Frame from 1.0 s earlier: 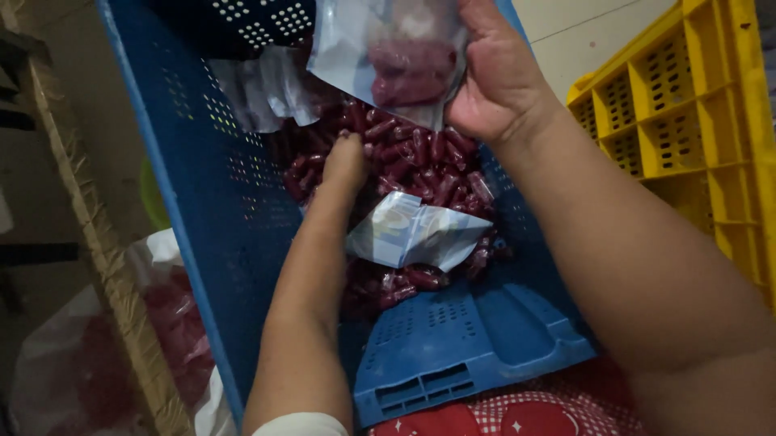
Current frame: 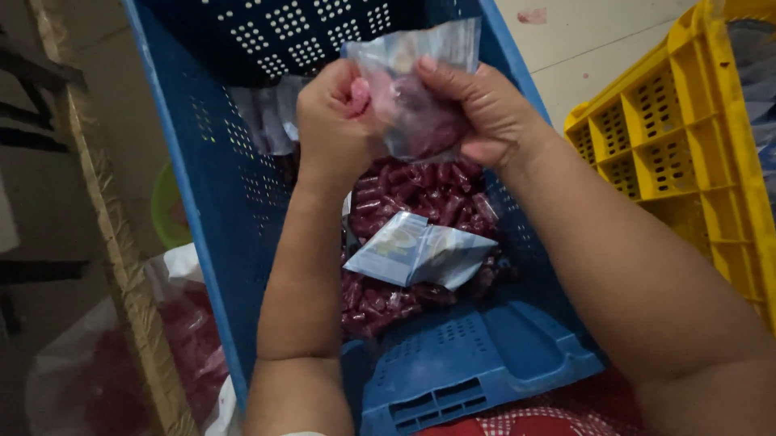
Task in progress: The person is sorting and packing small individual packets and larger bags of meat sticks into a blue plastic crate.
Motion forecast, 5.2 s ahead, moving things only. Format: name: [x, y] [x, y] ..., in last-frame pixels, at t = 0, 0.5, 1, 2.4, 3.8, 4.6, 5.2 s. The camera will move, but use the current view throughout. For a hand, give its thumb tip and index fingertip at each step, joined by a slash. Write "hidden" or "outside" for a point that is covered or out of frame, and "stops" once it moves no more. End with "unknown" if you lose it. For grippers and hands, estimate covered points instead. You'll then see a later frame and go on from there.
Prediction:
clear printed pouch of red meat sticks: [415, 91] [428, 70] [427, 51] [427, 56] [406, 85] [428, 42] [419, 56]
bunch of crumpled pink casing scraps: [359, 97] hidden hidden hidden [337, 71] [289, 113] hidden
left hand: [402, 97]/[390, 84] [389, 121]/[379, 121] [366, 121]/[365, 118] [377, 142]/[368, 146] [405, 71]/[381, 70] [287, 94]/[266, 90] [89, 295]/[132, 277]
right hand: [417, 67]/[412, 62] [496, 10]/[435, 18] outside/[437, 14] [494, 1]/[429, 17] [416, 46]/[408, 50] outside [454, 7]/[429, 9]

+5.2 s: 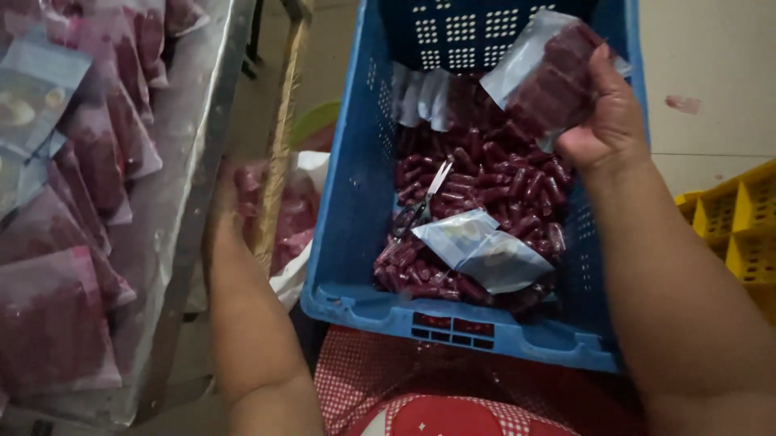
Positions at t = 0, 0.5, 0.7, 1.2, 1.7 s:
clear printed pouch of red meat sticks: [552, 75] [560, 81] [546, 77] [526, 90] [469, 100]
left hand: [240, 158]/[265, 164] [227, 173]/[235, 192] [325, 145]/[316, 125] [508, 79]/[495, 82] [465, 77]/[458, 79]
right hand: [597, 44]/[577, 43] [608, 48]/[590, 44] [597, 48]/[568, 44] [557, 60]/[530, 62] [615, 57]/[593, 63]

